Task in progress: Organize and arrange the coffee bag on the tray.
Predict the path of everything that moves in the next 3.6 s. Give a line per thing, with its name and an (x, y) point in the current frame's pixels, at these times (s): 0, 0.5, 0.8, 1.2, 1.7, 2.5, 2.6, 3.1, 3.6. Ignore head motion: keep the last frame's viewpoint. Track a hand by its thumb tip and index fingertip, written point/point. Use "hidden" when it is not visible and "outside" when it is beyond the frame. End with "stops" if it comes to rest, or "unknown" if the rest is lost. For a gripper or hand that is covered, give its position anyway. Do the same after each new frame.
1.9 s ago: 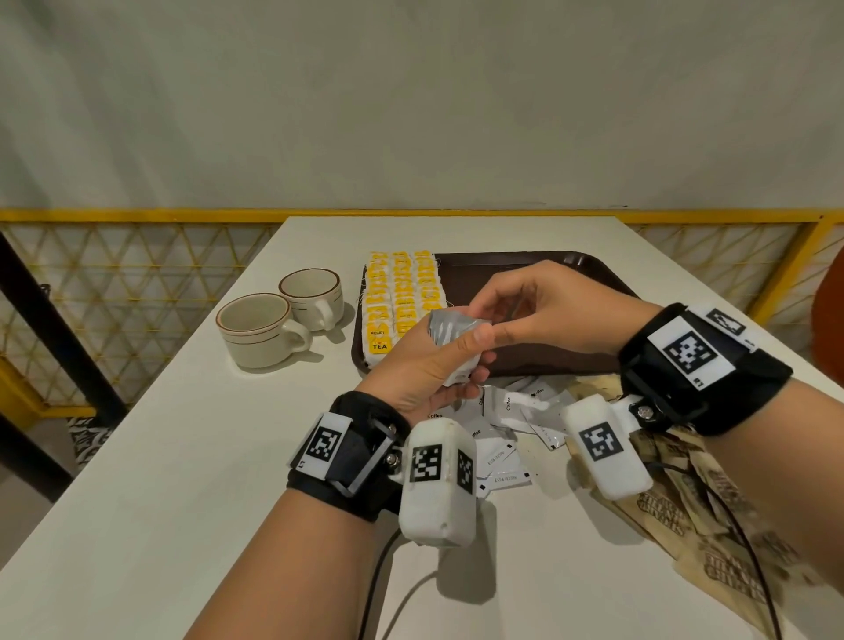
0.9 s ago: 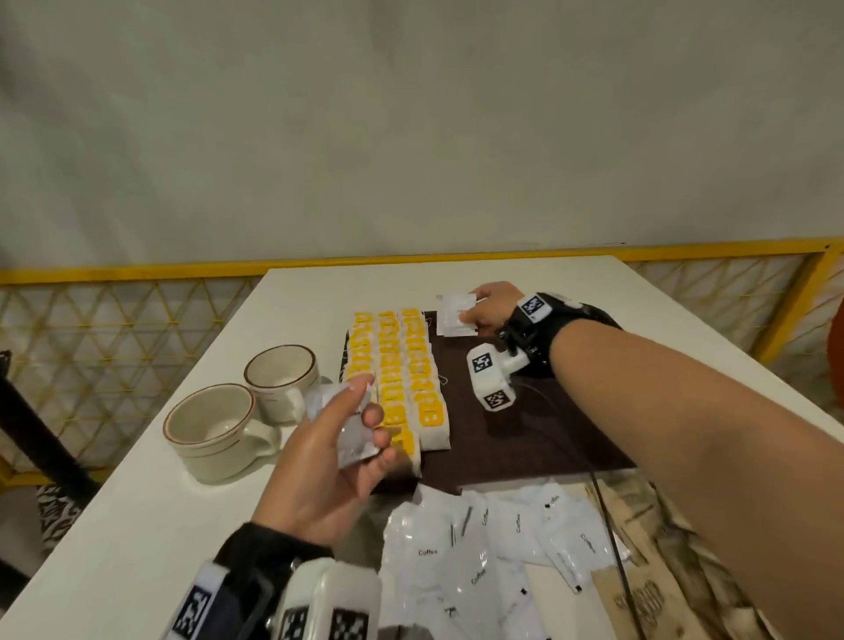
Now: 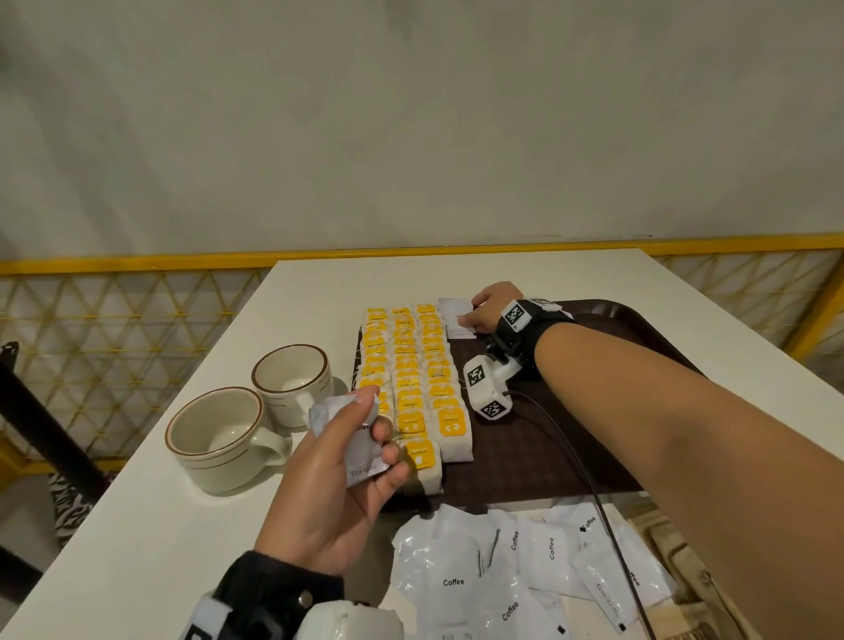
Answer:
small stack of white coffee sachets: (353, 435) (352, 437) (353, 439) (354, 439) (380, 441) (389, 445) (388, 443) (351, 433) (313, 424)
left hand: (372, 389)/(384, 380) (372, 388)/(382, 383) (370, 388)/(383, 383) (369, 390)/(381, 383) (338, 370)/(417, 404) (350, 372)/(429, 402) (348, 372)/(423, 409) (305, 369)/(368, 415) (247, 365)/(317, 398)
right hand: (453, 321)/(473, 313) (460, 320)/(473, 307) (461, 318)/(468, 303) (459, 319)/(472, 306) (396, 380)/(386, 361) (395, 435)/(382, 409) (393, 433)/(380, 407) (358, 421)/(348, 404) (303, 402)/(296, 389)

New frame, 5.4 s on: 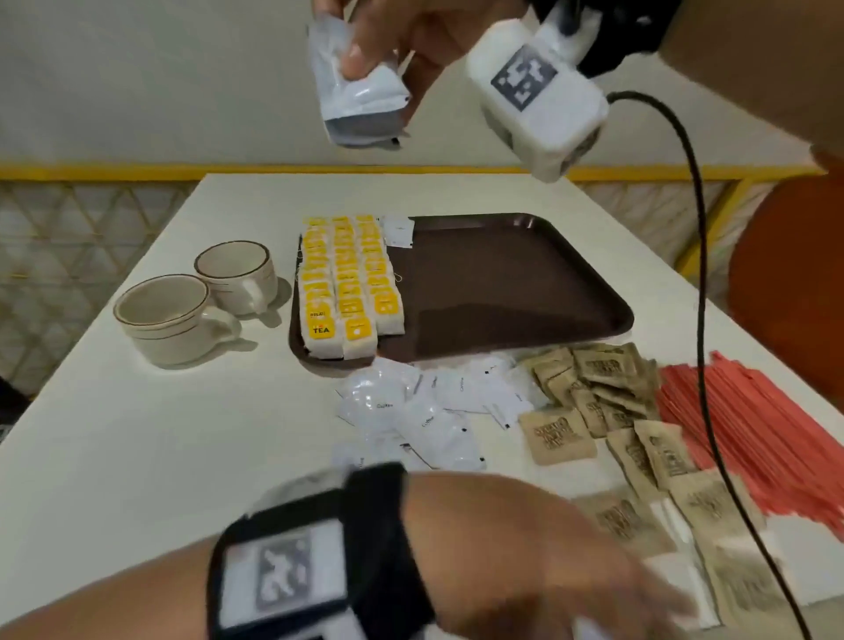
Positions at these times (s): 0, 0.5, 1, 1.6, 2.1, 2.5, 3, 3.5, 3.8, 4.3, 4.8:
small stack of white coffee sachets: hidden hidden (718, 551) (546, 320) (427, 218) (423, 217) (412, 239) (407, 251) stops
white coffee sachet: hidden (556, 573) (540, 475) (471, 300) (384, 198) (392, 181) (387, 197) (375, 184) (370, 183) (383, 188) (383, 188)
bunch of brown sugar packets: (686, 534) (598, 506) (559, 441) (596, 451) (596, 451) (596, 451) hidden hidden hidden hidden hidden

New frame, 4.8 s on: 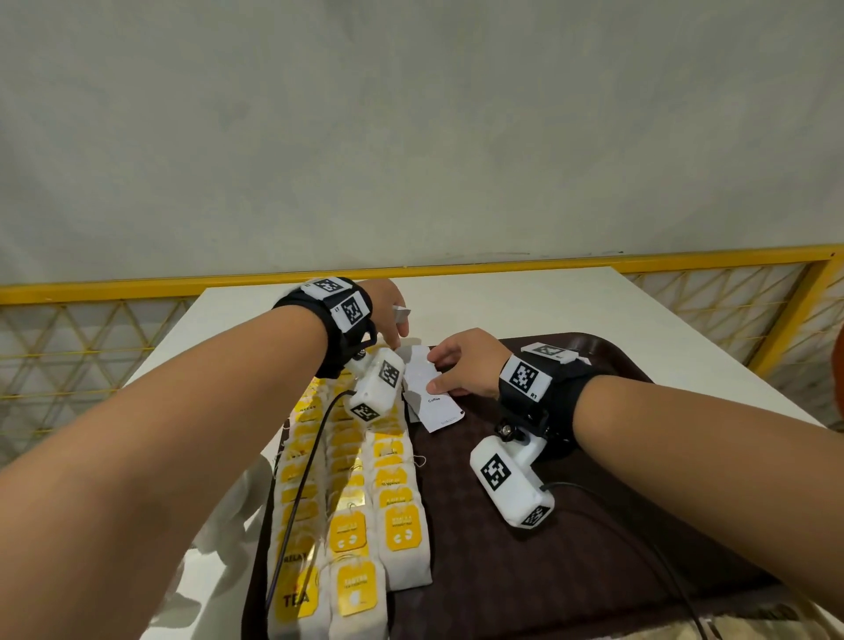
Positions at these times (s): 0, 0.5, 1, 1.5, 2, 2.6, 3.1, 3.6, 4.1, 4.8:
small stack of white coffee sachets: (434, 400) (435, 399) (434, 395) (437, 398) (438, 398) (432, 397) (432, 397) (429, 391) (425, 385) (415, 390)
white coffee sachet: (401, 313) (400, 316) (397, 315) (398, 314) (401, 309) (399, 311) (404, 319) (409, 326) (398, 317) (379, 302)
left hand: (399, 343)/(403, 332) (396, 344)/(401, 335) (399, 341)/(398, 333) (396, 330)/(398, 325) (407, 335)/(395, 327) (405, 336)/(391, 329) (408, 357)/(392, 352) (407, 339)/(394, 336) (406, 353)/(390, 344) (390, 303)/(388, 327)

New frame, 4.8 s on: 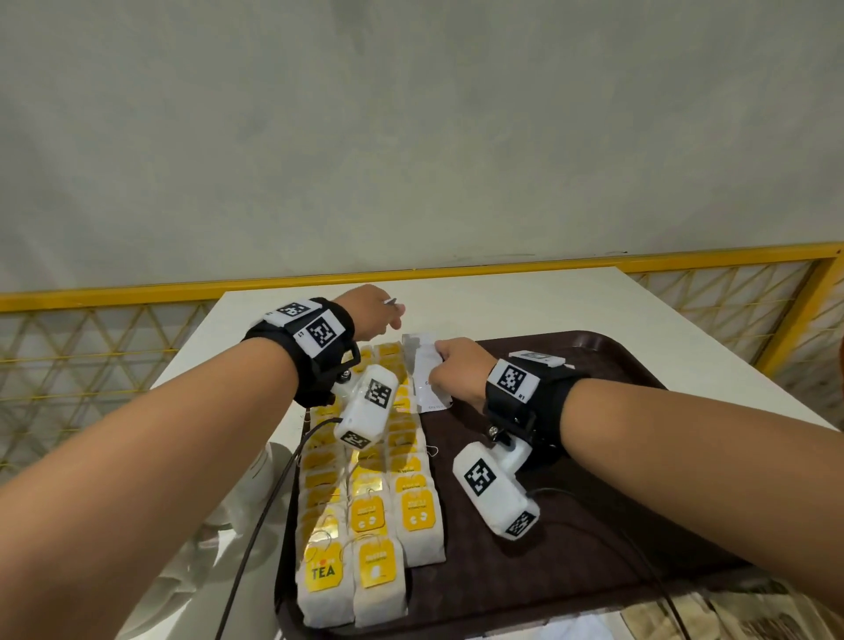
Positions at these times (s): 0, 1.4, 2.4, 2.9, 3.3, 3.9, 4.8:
small stack of white coffee sachets: (427, 384) (436, 392) (437, 403) stops
white coffee sachet: (392, 302) (422, 360) hidden hidden hidden hidden hidden
fanned bunch of white coffee sachets: (574, 629) (574, 629) (574, 629) outside outside (477, 637) outside
left hand: (402, 304)/(400, 326) (421, 346)/(422, 343) (443, 429)/(446, 402) outside outside outside outside
right hand: (439, 381)/(441, 365) (441, 397)/(454, 377) (440, 331)/(430, 318) outside outside outside outside

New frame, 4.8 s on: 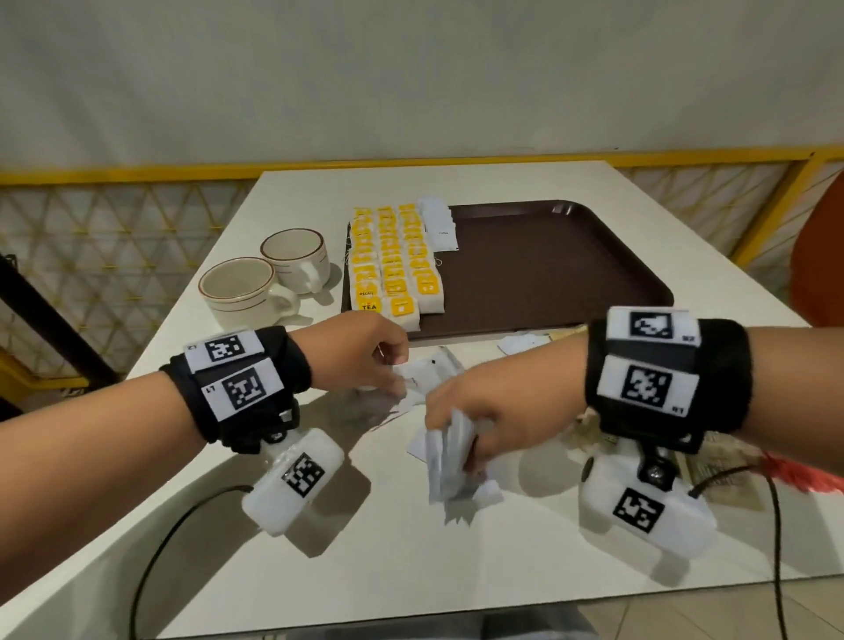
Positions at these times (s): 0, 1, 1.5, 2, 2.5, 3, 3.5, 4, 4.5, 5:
fanned bunch of white coffee sachets: (451, 455) (517, 283) (521, 285) (516, 287) (510, 291) (504, 290) (530, 274) (507, 296) (508, 289) (484, 311)
handful of white coffee sachets: (415, 379) (435, 313) (430, 303) (429, 306) (397, 304) (410, 290) (425, 286) (423, 297) (400, 291) (419, 304)
left hand: (406, 384)/(393, 367) (443, 313)/(436, 301) (432, 299)/(435, 283) (423, 301)/(437, 289) (406, 263)/(432, 280) (443, 268)/(445, 288) (421, 280)/(425, 268) (431, 284)/(436, 277) (407, 272)/(417, 267) (425, 262)/(457, 268)
right hand: (455, 463)/(440, 458) (516, 289)/(500, 269) (519, 290)/(499, 268) (514, 291)/(499, 270) (508, 297)/(493, 275) (498, 298)/(485, 274) (516, 283)/(503, 265) (496, 305)/(475, 283) (502, 296)/(479, 281) (471, 317)/(451, 289)

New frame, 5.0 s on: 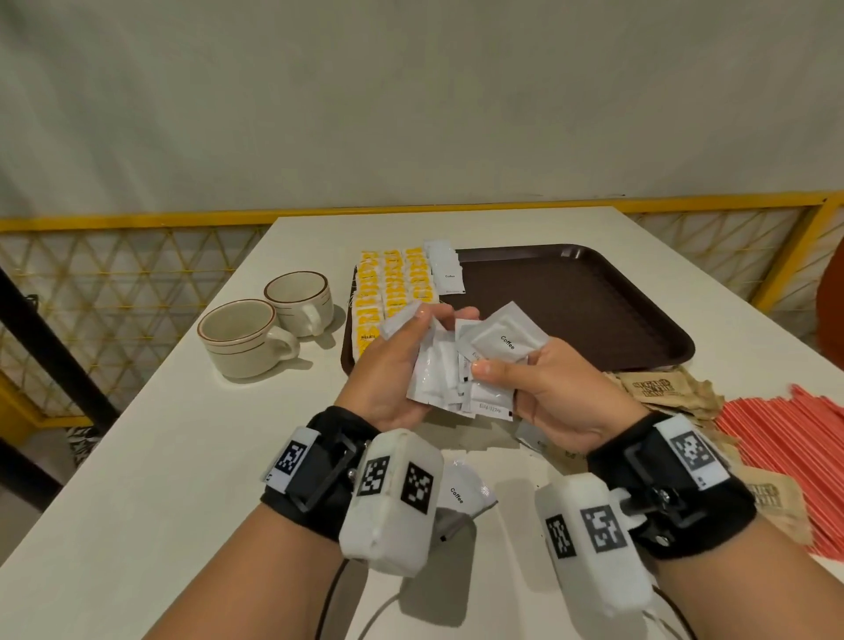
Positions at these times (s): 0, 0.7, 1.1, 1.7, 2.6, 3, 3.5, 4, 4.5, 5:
fanned bunch of white coffee sachets: (491, 356) (503, 333) (510, 331) (509, 337) (486, 366) (486, 363) (497, 369) (490, 350) (496, 368) hidden
handful of white coffee sachets: (419, 350) (426, 336) (394, 341) (428, 350) (398, 336) (392, 341) (422, 351) (423, 344) (407, 350) (425, 352)
left hand: (427, 306)/(459, 312) (430, 301)/(452, 295) (337, 276)/(421, 305) (453, 331)/(460, 321) (408, 317)/(407, 302) (410, 331)/(400, 305) (452, 344)/(458, 335) (471, 336)/(456, 314) (425, 313)/(428, 317) (453, 329)/(457, 319)
right hand: (474, 364)/(454, 334) (478, 345)/(462, 315) (494, 339)/(477, 314) (488, 342)/(471, 322) (479, 354)/(455, 348) (476, 364)/(467, 338) (480, 362)/(461, 338) (485, 341)/(484, 335) (494, 338)/(495, 304) (449, 299)/(444, 263)

